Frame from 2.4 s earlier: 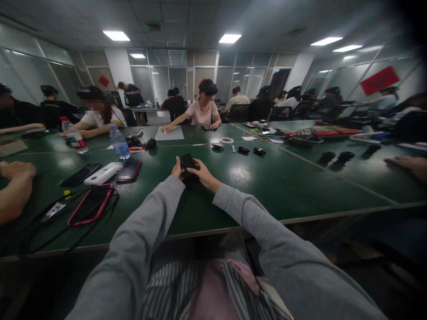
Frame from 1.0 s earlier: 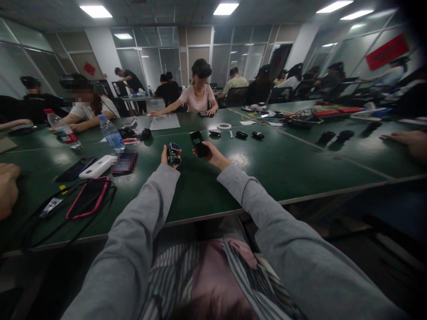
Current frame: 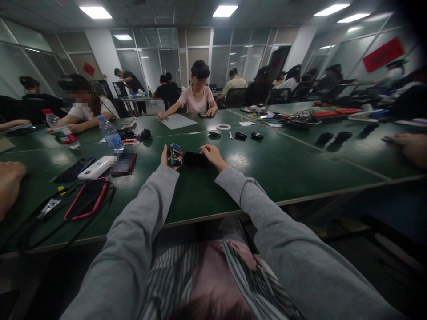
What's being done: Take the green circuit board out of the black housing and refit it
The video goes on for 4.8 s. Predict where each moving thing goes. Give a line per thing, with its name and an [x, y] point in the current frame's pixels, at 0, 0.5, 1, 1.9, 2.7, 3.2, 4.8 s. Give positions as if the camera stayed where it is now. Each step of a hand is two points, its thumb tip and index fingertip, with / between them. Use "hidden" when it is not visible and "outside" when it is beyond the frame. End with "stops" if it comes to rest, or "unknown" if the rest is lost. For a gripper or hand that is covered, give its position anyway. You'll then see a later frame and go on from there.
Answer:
green circuit board: [175, 155] [171, 154] [170, 152] [185, 147] [204, 134] [221, 143] [299, 144]
black housing: [195, 159] [195, 156] [195, 156] [195, 156] [195, 156] [217, 150] [291, 152]
left hand: [166, 144]/[180, 147] [159, 145]/[174, 146] [161, 143]/[176, 145] [165, 135]/[177, 133] [172, 143]/[174, 141] stops
right hand: [202, 148]/[199, 150] [189, 154]/[188, 155] [179, 159]/[173, 153] [181, 155]/[190, 143] [198, 135]/[202, 131] [219, 147]/[221, 137] [293, 147]/[301, 138]

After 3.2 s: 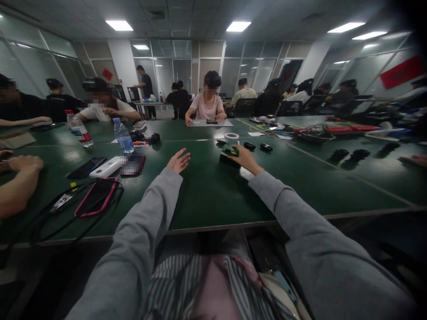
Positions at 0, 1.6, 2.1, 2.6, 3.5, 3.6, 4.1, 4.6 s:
green circuit board: [231, 152] [313, 160] hidden hidden [190, 163] [189, 163] [193, 157] [192, 159]
black housing: [229, 160] [304, 168] hidden hidden [189, 168] [187, 168] [190, 161] [196, 166]
right hand: [229, 156]/[231, 146] [306, 161]/[315, 153] unknown

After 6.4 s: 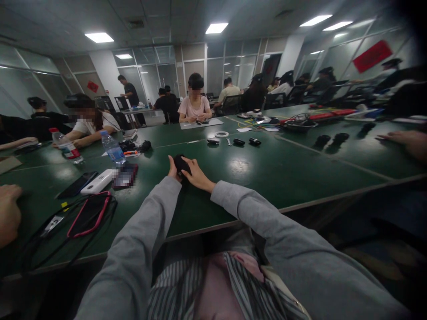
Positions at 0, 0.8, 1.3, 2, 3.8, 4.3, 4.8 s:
green circuit board: hidden [172, 167] [174, 167] [175, 168] [177, 162] [174, 151] [180, 160]
black housing: [181, 164] [193, 159] [191, 165] [193, 166] stops
right hand: [183, 171]/[183, 157] [193, 161]/[198, 154] [195, 162]/[194, 160] [200, 163]/[198, 161] [177, 172]/[177, 152] [177, 167]/[182, 146] [175, 168]/[184, 148]

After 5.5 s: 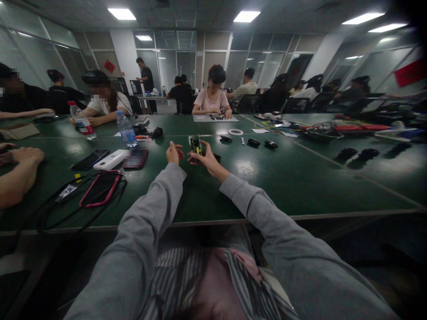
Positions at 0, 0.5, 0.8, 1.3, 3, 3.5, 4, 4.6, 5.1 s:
green circuit board: [196, 148] [211, 142] [207, 146] [243, 148] hidden [311, 154] [199, 158] [197, 158] [196, 157]
black housing: [211, 158] [211, 158] [206, 158] [239, 158] hidden [308, 156] [197, 163] stops
left hand: [170, 141]/[181, 147] [175, 144]/[182, 148] [177, 145]/[183, 149] [177, 145]/[183, 150] [178, 146]/[184, 151] [182, 145]/[187, 151] [192, 146]/[196, 148] [194, 151]/[193, 148] [193, 148]/[193, 145]
right hand: [192, 154]/[198, 141] [209, 149]/[216, 132] [207, 154]/[211, 136] [243, 153]/[247, 142] unknown

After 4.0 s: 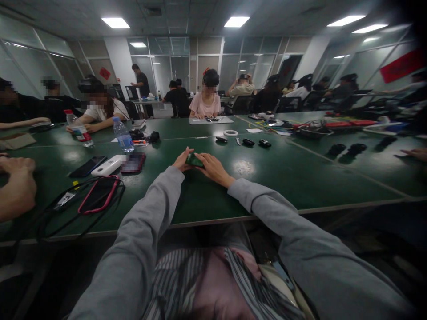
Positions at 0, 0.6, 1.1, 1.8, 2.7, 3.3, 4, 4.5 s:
green circuit board: [195, 160] [193, 160] [192, 159] [195, 158] [193, 162] [187, 158] stops
black housing: [193, 164] [191, 163] [194, 163] [202, 153] [200, 156] [214, 151] [204, 157] [203, 163]
left hand: [188, 148]/[192, 150] [191, 153]/[189, 150] [189, 150]/[189, 147] [192, 148]/[200, 154] [192, 152]/[197, 154] [182, 149]/[190, 151] [177, 146]/[188, 149] [180, 146]/[193, 148]
right hand: [199, 167]/[196, 154] [193, 168]/[195, 155] [198, 155]/[195, 156] [199, 157]/[206, 151] [197, 159]/[199, 154] [212, 149]/[214, 146] [206, 157]/[204, 153] [204, 161]/[201, 157]

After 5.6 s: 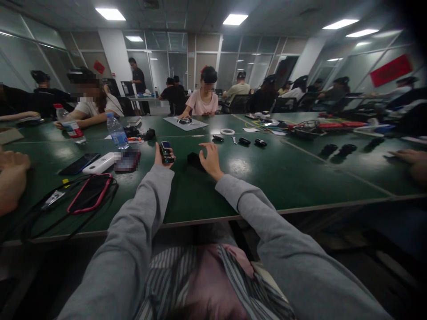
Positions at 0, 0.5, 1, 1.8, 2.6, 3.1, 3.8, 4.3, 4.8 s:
green circuit board: [167, 153] [170, 146] [185, 140] [196, 137] [203, 150] [283, 149] [295, 154] [299, 155] [293, 158]
black housing: [196, 161] [196, 161] [196, 161] [196, 161] [200, 161] [273, 159] [288, 162] stops
left hand: [158, 143]/[170, 144] [161, 138]/[175, 139] [175, 131]/[181, 126] [182, 142]/[181, 138] [177, 145]/[177, 142] [177, 148]/[178, 145] [179, 154]/[179, 152] stops
right hand: [201, 152]/[198, 145] [178, 161]/[172, 146] [183, 149]/[187, 136] [196, 136]/[194, 138] [203, 157]/[205, 143] [277, 152]/[289, 143] [296, 154]/[301, 148] [301, 156]/[305, 149] [287, 158]/[292, 153]

